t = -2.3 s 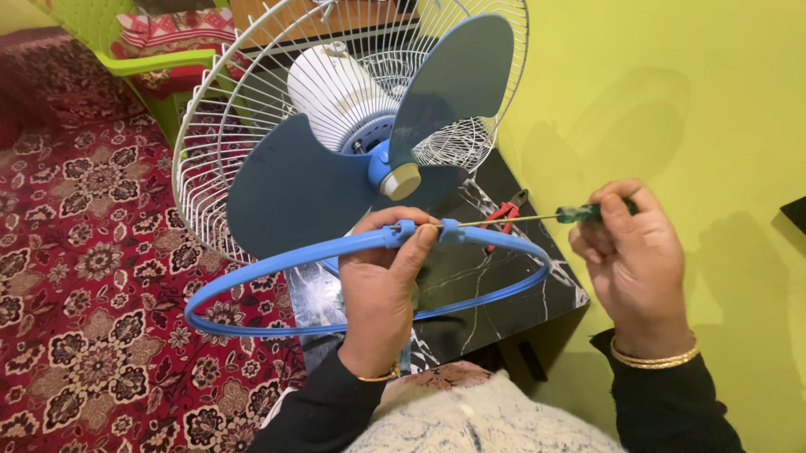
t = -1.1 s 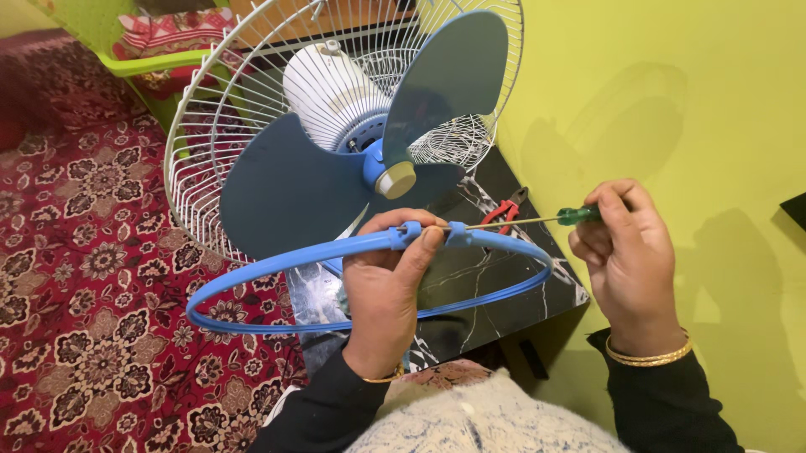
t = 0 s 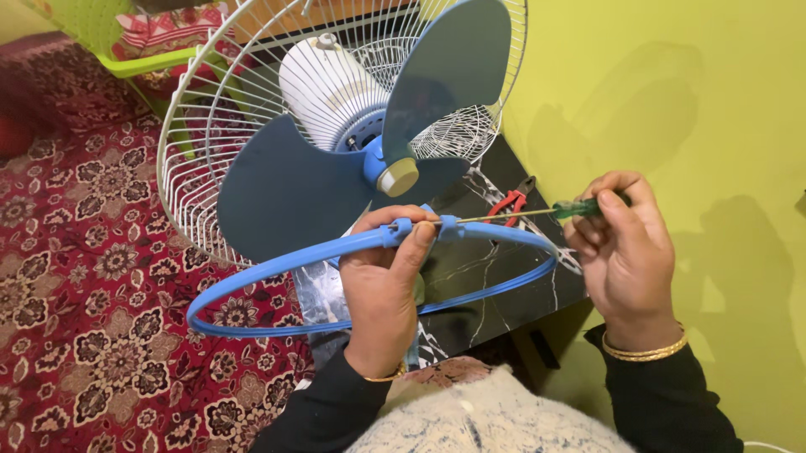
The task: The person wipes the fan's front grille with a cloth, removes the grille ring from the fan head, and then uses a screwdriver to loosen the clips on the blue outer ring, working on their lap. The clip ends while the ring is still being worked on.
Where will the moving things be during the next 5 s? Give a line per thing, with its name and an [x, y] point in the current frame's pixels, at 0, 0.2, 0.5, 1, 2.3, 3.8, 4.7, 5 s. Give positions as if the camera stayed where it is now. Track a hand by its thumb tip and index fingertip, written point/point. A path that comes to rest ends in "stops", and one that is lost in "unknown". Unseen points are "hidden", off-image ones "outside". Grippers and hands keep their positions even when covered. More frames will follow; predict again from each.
blue plastic fan ring: [360, 240] [358, 240] [360, 242] [364, 245] [416, 256] [398, 255] stops
green-handled screwdriver: [548, 211] [543, 210] [533, 219] [545, 213] [574, 217] [560, 212] [553, 204] [551, 208]
left hand: [427, 230]/[416, 217] [421, 230]/[410, 217] [416, 235]/[403, 219] [429, 237]/[416, 221] [489, 241]/[477, 228] [468, 237]/[454, 223] [465, 234]/[453, 221] [465, 231]/[452, 216]
right hand: [608, 195]/[605, 188] [614, 199]/[598, 188] [592, 198]/[584, 197] [629, 204]/[621, 190] [661, 191]/[619, 187] [639, 203]/[604, 194] [616, 191]/[595, 180] [626, 192]/[588, 188]

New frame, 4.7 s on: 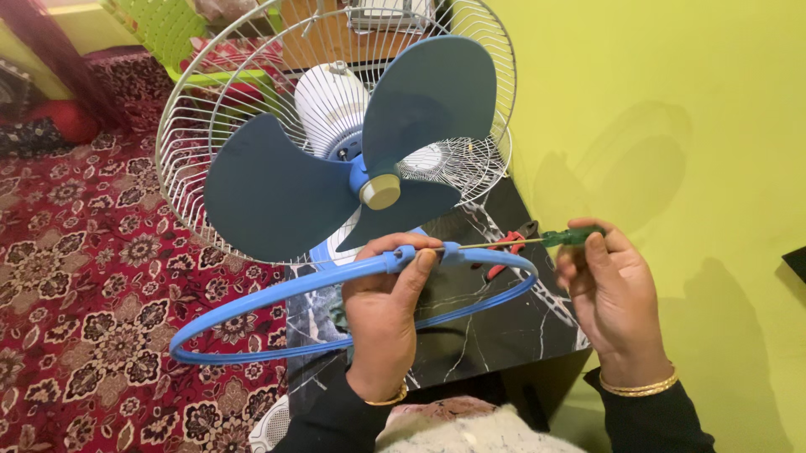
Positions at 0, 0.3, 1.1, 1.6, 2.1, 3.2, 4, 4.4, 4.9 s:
right hand: [592, 234]/[575, 221] [603, 236]/[567, 229] [592, 236]/[582, 222] [593, 238]/[567, 234] [589, 234]/[564, 234] [599, 235]/[594, 227] [593, 229]/[578, 218] [595, 218]/[573, 208] [601, 223]/[601, 207]

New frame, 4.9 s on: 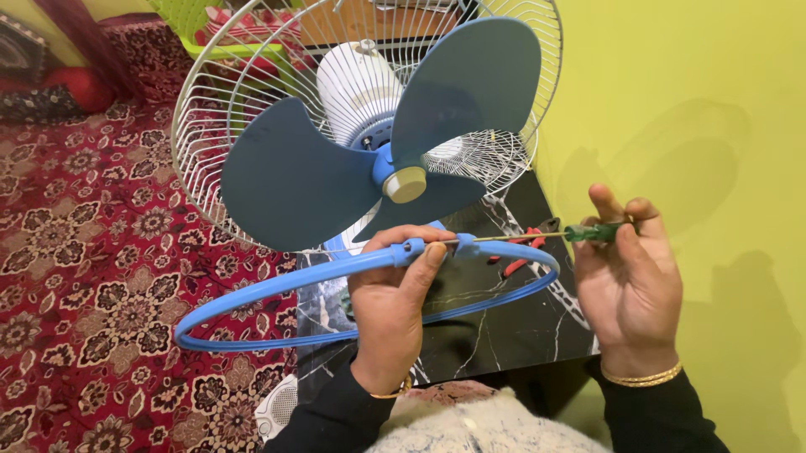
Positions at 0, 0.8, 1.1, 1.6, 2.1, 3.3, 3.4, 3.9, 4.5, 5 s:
green-handled screwdriver: [554, 234] [550, 235] [548, 237] [539, 238] [545, 237] [543, 237] [540, 239] [538, 244] [539, 240] [549, 236]
left hand: [439, 253]/[428, 237] [428, 252]/[420, 236] [430, 257]/[422, 240] [421, 253]/[410, 238] [428, 258]/[420, 240] [433, 258]/[425, 240] [434, 258]/[426, 241] [425, 256]/[415, 239] [422, 253]/[412, 238] [428, 257]/[420, 240]
right hand: [629, 225]/[630, 209] [622, 228]/[617, 217] [638, 222]/[595, 226] [615, 238]/[599, 224] [616, 236]/[611, 222] [612, 222]/[580, 216] [596, 222]/[578, 225] [613, 232]/[591, 215] [594, 242]/[602, 222] [604, 234]/[600, 223]

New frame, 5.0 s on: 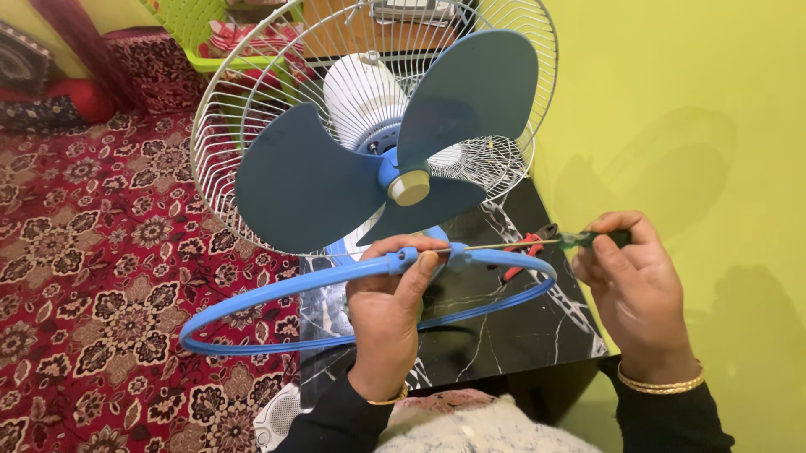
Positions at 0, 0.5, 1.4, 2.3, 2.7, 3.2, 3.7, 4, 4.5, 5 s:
right hand: [603, 240]/[599, 230] [609, 236]/[602, 232] [614, 248]/[619, 225] [615, 230]/[593, 235] [614, 245]/[611, 229] [615, 240]/[605, 232] [605, 235]/[595, 229] [612, 245]/[617, 226] [606, 240]/[593, 234] [614, 243]/[599, 231]

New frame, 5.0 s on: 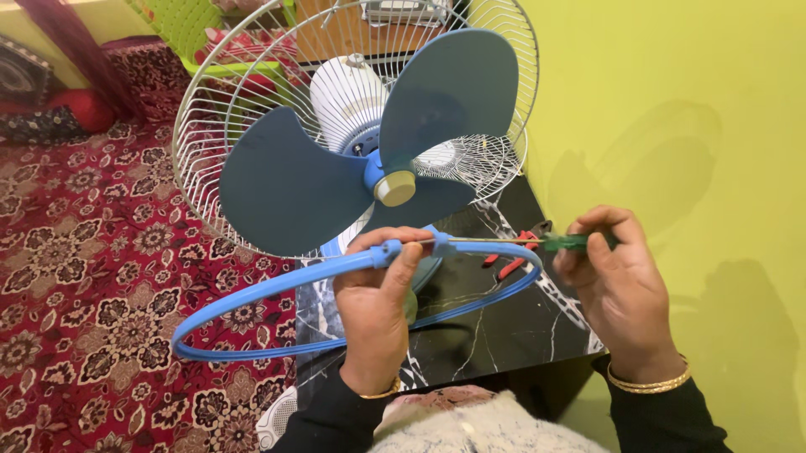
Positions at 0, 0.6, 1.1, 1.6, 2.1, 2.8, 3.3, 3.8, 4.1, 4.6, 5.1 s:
green-handled screwdriver: [533, 240] [526, 245] [530, 238] [524, 259] [543, 245] [539, 244] [539, 254] [541, 241] [550, 240] stops
left hand: [416, 251]/[408, 236] [413, 247]/[406, 233] [413, 247]/[405, 233] [421, 249]/[410, 234] [422, 251]/[416, 236] [425, 251]/[418, 238] [430, 254]/[421, 238] [427, 249]/[418, 236] [436, 254]/[429, 240] stops
right hand: [605, 236]/[589, 225] [598, 234]/[565, 228] [590, 243]/[601, 218] [561, 243]/[544, 229] [587, 255]/[611, 224] [588, 242]/[607, 205] [591, 233]/[579, 218] [591, 248]/[613, 214] [621, 227]/[599, 220] [631, 228]/[597, 234] [620, 230]/[605, 225]

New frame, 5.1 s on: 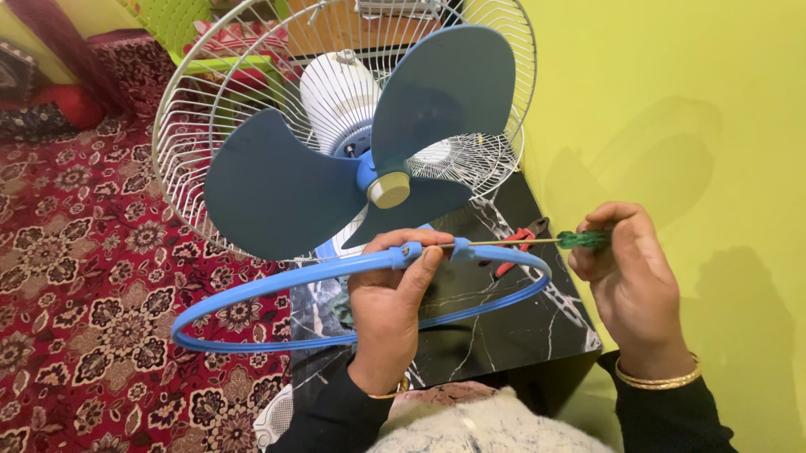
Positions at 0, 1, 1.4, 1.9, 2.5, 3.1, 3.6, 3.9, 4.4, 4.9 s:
blue plastic fan ring: [361, 262] [367, 265] [375, 270] [386, 279] [399, 277] [392, 279] [380, 268] [380, 262] [358, 255] [351, 253]
green-handled screwdriver: [548, 240] [551, 252] [597, 314] [554, 338] [589, 336] [568, 348] [563, 340] [578, 336] [616, 248] [574, 256]
left hand: [435, 254]/[429, 239] [446, 260]/[447, 244] [465, 269]/[464, 254] [487, 281]/[481, 263] [498, 298]/[486, 270] [492, 289]/[481, 265] [454, 272]/[457, 261] [451, 270]/[454, 260] [407, 259]/[414, 245] [387, 253]/[398, 240]
right hand: [616, 226]/[601, 221] [572, 266]/[579, 248] [543, 265]/[530, 241] [492, 277]/[496, 263] [519, 284]/[515, 277] [524, 285]/[526, 271] [507, 283]/[507, 267] [510, 288]/[510, 266] [631, 251]/[621, 249] [591, 263]/[598, 252]

